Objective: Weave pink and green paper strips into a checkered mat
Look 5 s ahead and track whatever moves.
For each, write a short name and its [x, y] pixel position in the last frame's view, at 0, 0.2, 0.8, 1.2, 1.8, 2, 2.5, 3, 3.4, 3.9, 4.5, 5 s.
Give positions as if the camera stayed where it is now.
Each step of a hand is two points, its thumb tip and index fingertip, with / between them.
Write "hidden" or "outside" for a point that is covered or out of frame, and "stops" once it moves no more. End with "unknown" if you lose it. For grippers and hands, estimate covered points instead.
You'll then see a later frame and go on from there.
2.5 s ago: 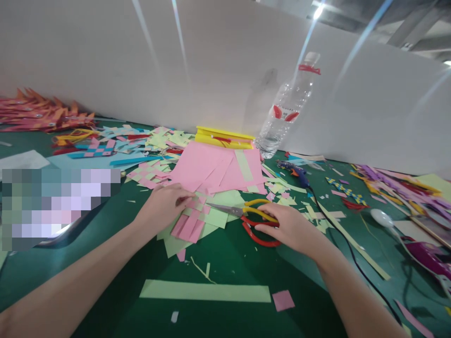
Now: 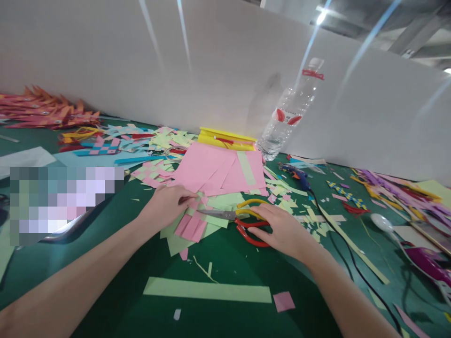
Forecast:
scissors with red and yellow handles: [239, 218] [238, 218] [251, 213] [238, 213] [246, 215] [250, 216] [265, 215] [272, 195] [272, 196] [272, 196] [272, 196] [284, 196]
pink and green woven paper mat: [198, 215] [198, 215] [198, 215] [198, 215] [198, 215] [197, 215] [199, 214] [200, 214] [199, 213] [202, 218] [205, 211] [211, 201]
left hand: [191, 198]/[197, 199] [192, 199]/[198, 200] [193, 199]/[197, 200] [192, 198]/[196, 199] [193, 199]/[197, 199] [194, 199]/[197, 199] [193, 198]/[197, 201] [192, 194]/[195, 196] [193, 197]/[197, 195] [196, 202]/[196, 202] [202, 196]/[197, 196] [199, 188]/[194, 189]
right hand: [252, 227]/[247, 211] [252, 229]/[247, 212] [263, 223]/[256, 204] [249, 222]/[244, 205] [261, 225]/[254, 207] [264, 225]/[257, 206] [279, 223]/[269, 208] [276, 201]/[282, 194] [282, 196]/[285, 192] [279, 198]/[279, 193] [282, 196]/[279, 190] [253, 198]/[251, 183]

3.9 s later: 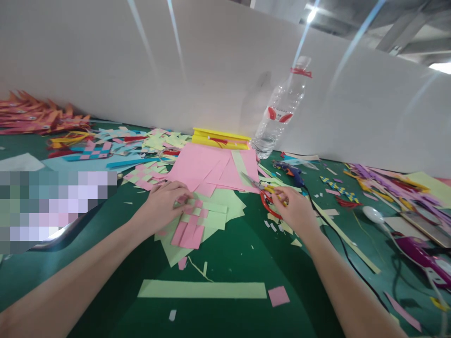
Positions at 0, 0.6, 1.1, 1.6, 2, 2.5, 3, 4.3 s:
pink and green woven paper mat: [197, 219] [199, 212] [204, 202] [198, 191] [195, 189] [194, 189] [207, 210] [189, 187]
left hand: [191, 203]/[190, 203] [196, 196]/[191, 196] [192, 188]/[187, 190] [178, 178]/[174, 176] [174, 173]/[171, 175] [176, 176]/[174, 176] [196, 197]/[191, 195] [174, 176]/[170, 177]
right hand: [273, 195]/[273, 191] [276, 193]/[273, 188] [246, 196]/[243, 182] [236, 197]/[233, 164] [238, 190]/[235, 193] [276, 169]/[272, 170] [229, 203]/[231, 206] [235, 206]/[231, 208]

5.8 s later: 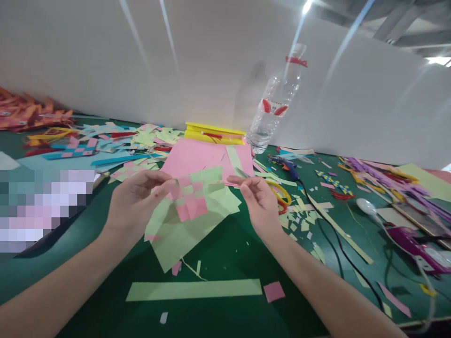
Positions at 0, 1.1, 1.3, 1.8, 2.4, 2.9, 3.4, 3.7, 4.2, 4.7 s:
pink and green woven paper mat: [195, 192] [208, 213] [208, 215] [205, 213] [203, 210] [204, 210] [206, 213] stops
left hand: [175, 183]/[170, 182] [201, 203]/[202, 212] [204, 213]/[189, 222] [202, 207]/[190, 221] [201, 205]/[187, 221] [201, 206]/[195, 218] [204, 210]/[191, 222] [208, 212]/[190, 227] [206, 214]/[183, 226] [205, 217]/[185, 228]
right hand: [244, 185]/[244, 188] [218, 208]/[220, 210] [217, 209]/[219, 210] [214, 208]/[210, 210] [214, 210]/[205, 212] [214, 210]/[205, 210] [211, 208]/[212, 204] [212, 207]/[212, 211] [212, 208]/[212, 213] [212, 208]/[213, 216]

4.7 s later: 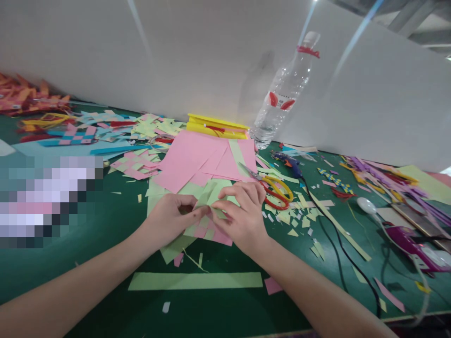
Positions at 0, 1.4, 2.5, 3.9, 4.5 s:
pink and green woven paper mat: [210, 208] [209, 198] [213, 205] [201, 194] [203, 199]
right hand: [215, 202]/[216, 210] [221, 201]/[230, 177] [217, 213]/[219, 219] [222, 205]/[218, 195] [225, 205]/[220, 199]

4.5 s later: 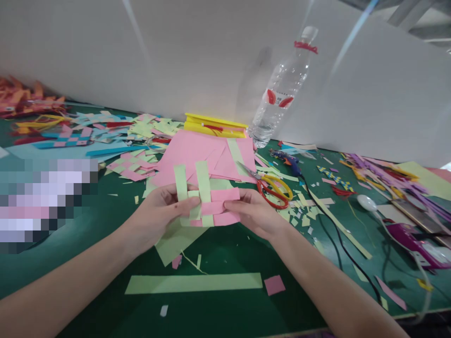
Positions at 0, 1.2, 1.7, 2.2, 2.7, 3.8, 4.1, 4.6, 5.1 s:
pink and green woven paper mat: [201, 200] [205, 205] [208, 209] [205, 209] [206, 223] [208, 215] [209, 207] [204, 195] [201, 190]
left hand: [202, 198]/[202, 193] [210, 218]/[206, 206] [212, 218]/[213, 207] [212, 221]/[211, 213] [209, 236]/[212, 225] unknown
right hand: [223, 205]/[218, 199] [214, 227]/[217, 223] [215, 235]/[217, 224] [213, 231]/[215, 219] [213, 242]/[215, 226] [209, 226]/[217, 223] [211, 215]/[220, 218] [211, 210]/[207, 213] [225, 194]/[229, 174]

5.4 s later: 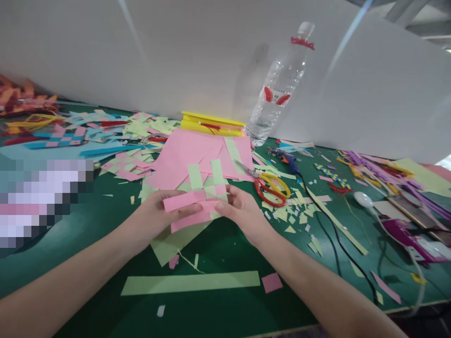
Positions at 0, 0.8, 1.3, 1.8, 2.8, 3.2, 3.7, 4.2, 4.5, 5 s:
pink and green woven paper mat: [201, 195] [206, 192] [202, 196] [200, 195] [201, 203] [201, 201] [222, 177] [205, 193] [201, 194] [204, 194]
left hand: [205, 204]/[202, 205] [203, 203]/[203, 199] [199, 203]/[191, 200] [195, 199]/[191, 180] [196, 203]/[195, 209] [198, 207]/[200, 214] [179, 194]/[181, 189] [206, 204]/[206, 200] [202, 201]/[200, 202] [202, 199]/[202, 199]
right hand: [212, 202]/[210, 189] [210, 202]/[223, 195] [207, 206]/[215, 198] [209, 206]/[215, 206] [211, 206]/[213, 197] [214, 212]/[205, 217] [231, 184]/[230, 181] [212, 202]/[210, 199] [208, 203]/[214, 214] [212, 203]/[217, 213]

